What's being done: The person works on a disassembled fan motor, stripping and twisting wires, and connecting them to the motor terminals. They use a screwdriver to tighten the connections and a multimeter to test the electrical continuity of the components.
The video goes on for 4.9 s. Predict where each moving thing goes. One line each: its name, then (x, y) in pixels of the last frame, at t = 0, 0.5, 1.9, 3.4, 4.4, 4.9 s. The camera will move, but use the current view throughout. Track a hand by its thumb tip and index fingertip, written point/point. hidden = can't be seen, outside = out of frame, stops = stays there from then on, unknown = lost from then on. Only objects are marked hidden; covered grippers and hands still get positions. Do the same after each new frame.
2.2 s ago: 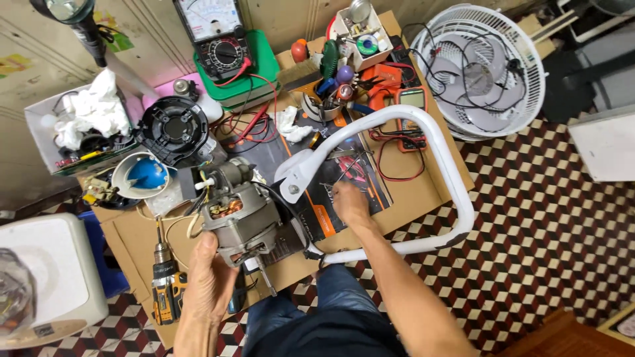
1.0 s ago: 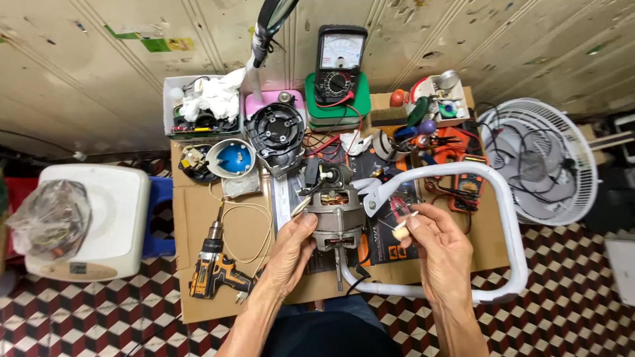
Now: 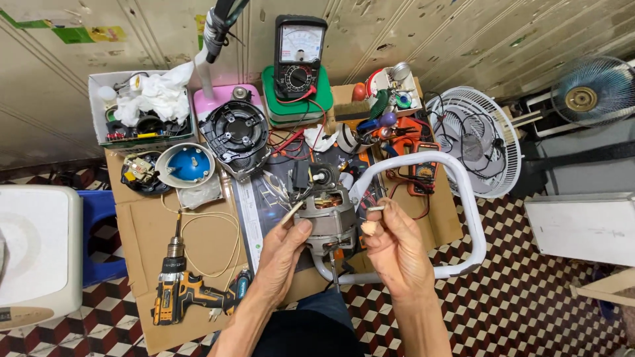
grey fan motor with white tubular stand: (327, 213) (326, 212) (329, 216) (339, 211) stops
small metal pick with wooden handle: (369, 228) (383, 249) (390, 244) hidden hidden hidden
short white wire sleeve: (376, 208) (384, 221) (389, 209) (345, 197) (337, 195) (339, 194)
left hand: (306, 223)/(315, 205) (305, 222)/(313, 203) (307, 224)/(316, 207) (323, 217)/(329, 200) stops
right hand: (391, 209)/(381, 204) (396, 203)/(388, 200) (396, 215)/(391, 198) (359, 199)/(361, 193) (346, 201)/(347, 191) (348, 199)/(349, 191)

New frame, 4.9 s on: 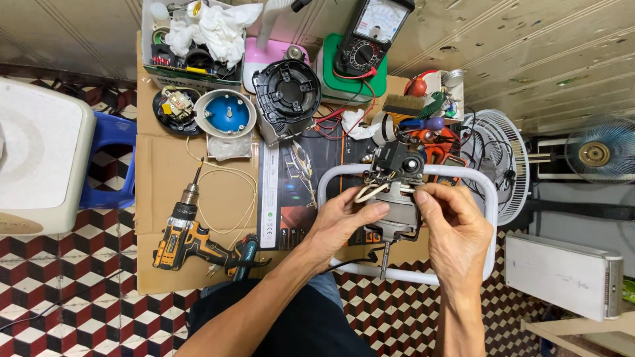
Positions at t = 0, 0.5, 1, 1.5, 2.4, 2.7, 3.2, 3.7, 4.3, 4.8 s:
grey fan motor with white tubular stand: (395, 203) (394, 203) (395, 204) (394, 206) (394, 207) (395, 207) (378, 206) (361, 203) (357, 206) (337, 185)
short white wire sleeve: (407, 189) (404, 187) (409, 191) (406, 191) (407, 192) (411, 195) hidden hidden (425, 208) hidden
left hand: (383, 209)/(382, 193) (383, 207)/(381, 192) (374, 194)/(380, 193) (371, 195)/(379, 193) (374, 194)/(378, 192) (379, 196)/(379, 194) (374, 197)/(380, 194) (372, 199)/(376, 193) (405, 203)/(398, 206) (391, 182)/(380, 184)
right hand: (417, 197)/(418, 189) (414, 196)/(415, 187) (420, 198)/(422, 192) (415, 198)/(418, 192) (417, 201)/(419, 193) (431, 205)/(428, 195) (467, 219)/(492, 214) (480, 223)/(504, 222) (414, 232)/(412, 232) (388, 228)/(389, 223)

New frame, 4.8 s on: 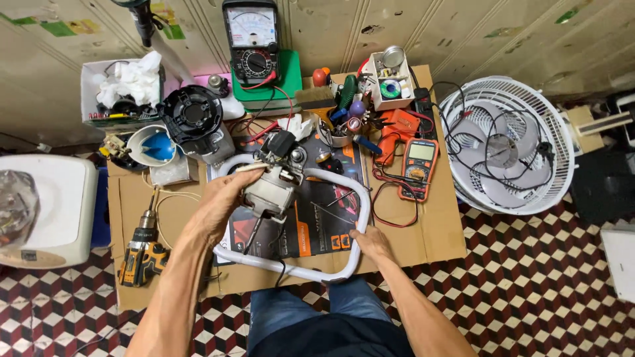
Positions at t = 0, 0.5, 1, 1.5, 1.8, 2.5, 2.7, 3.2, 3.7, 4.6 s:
grey fan motor with white tubular stand: (271, 188) (282, 187) (288, 187) (295, 183) (287, 173) (288, 180) (288, 180) (288, 180) (289, 183) (276, 175)
left hand: (257, 171)/(266, 177) (269, 172)/(276, 179) (270, 171)/(278, 170) (267, 170)/(254, 159) (273, 162)/(258, 140) (261, 134)/(264, 132) (274, 132)/(278, 129) (270, 137)/(280, 137) (286, 145)/(296, 145) (261, 147)/(273, 148)
right hand: (353, 229)/(359, 223) (346, 239)/(353, 251) (324, 216)/(329, 210) (333, 211)/(335, 203) (354, 169)/(352, 160) (345, 176)/(343, 171) (334, 191)/(335, 186) (335, 150)/(334, 141) (300, 152)/(300, 124) (298, 162)/(297, 138)

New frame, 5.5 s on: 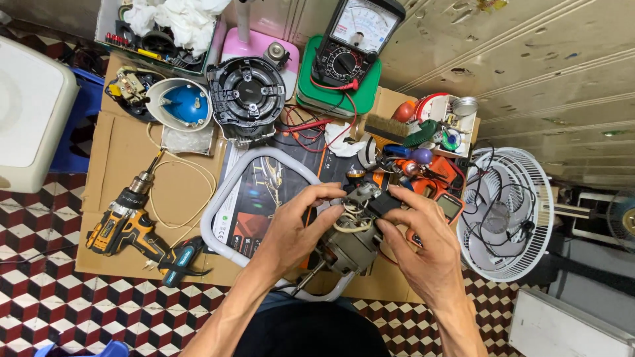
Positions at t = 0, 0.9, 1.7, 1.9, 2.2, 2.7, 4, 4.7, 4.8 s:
grey fan motor with white tubular stand: (350, 238) (366, 241) (366, 236) (365, 235) (362, 235) (360, 231) (354, 240) stops
left hand: (340, 214)/(342, 196) (353, 218)/(350, 204) (346, 213)/(347, 204) (343, 214)/(343, 203) (338, 212)/(338, 201) (339, 215)/(338, 203) (340, 218)/(336, 201) stops
right hand: (384, 226)/(391, 215) (394, 216)/(401, 208) (399, 213)/(408, 202) (400, 211)/(409, 202) (399, 212)/(409, 201) (395, 208)/(404, 196) (383, 245)/(388, 232) (380, 240)/(380, 229) (380, 241)/(380, 230)

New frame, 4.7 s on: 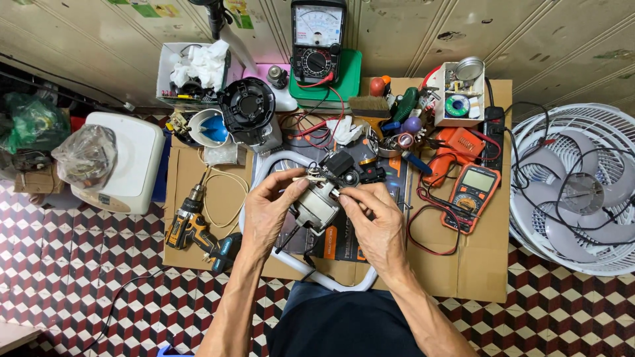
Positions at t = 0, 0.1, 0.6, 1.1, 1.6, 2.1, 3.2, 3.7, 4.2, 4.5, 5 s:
grey fan motor with white tubular stand: (317, 201) (317, 202) (313, 200) (313, 207) (319, 205) (319, 199) (257, 204) (244, 213) (236, 227) (238, 239) (184, 280)
left hand: (303, 186)/(303, 173) (303, 188)/(302, 173) (313, 216)/(278, 179) (334, 231)/(292, 186) (343, 222)/(294, 188) (341, 222)/(294, 192) (235, 250)/(207, 225) (209, 264)/(193, 236) (202, 278)/(188, 248) (205, 292)/(189, 259) (189, 312)/(179, 274)
right hand: (344, 200)/(343, 190) (344, 201)/(343, 190) (342, 201)/(341, 189) (341, 205)/(340, 193) (371, 204)/(372, 192) (389, 235)/(402, 243) (471, 216)/(490, 213) (499, 213)/(511, 205) (494, 203)/(505, 194) (485, 192)/(495, 182) unknown

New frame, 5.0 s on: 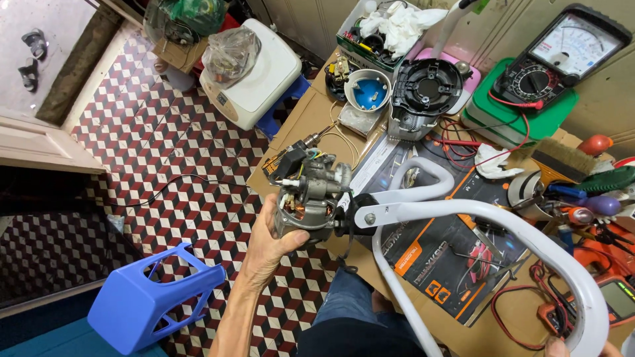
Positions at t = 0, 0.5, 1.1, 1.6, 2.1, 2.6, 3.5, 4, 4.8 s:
grey fan motor with white tubular stand: (308, 205) (318, 217) (359, 238) (344, 244) (356, 231) (365, 233) (388, 250) (401, 300) (400, 306)
short white wire sleeve: hidden hidden hidden hidden hidden hidden (407, 261) (414, 324) (402, 340)
left hand: (307, 236)/(297, 197) (323, 246)/(306, 208) (372, 278)/(328, 230) (371, 279)/(321, 232) (308, 264)/(304, 213) (325, 232)/(331, 202) (344, 226)/(352, 213) (350, 271)/(356, 254) (345, 292)/(360, 267)

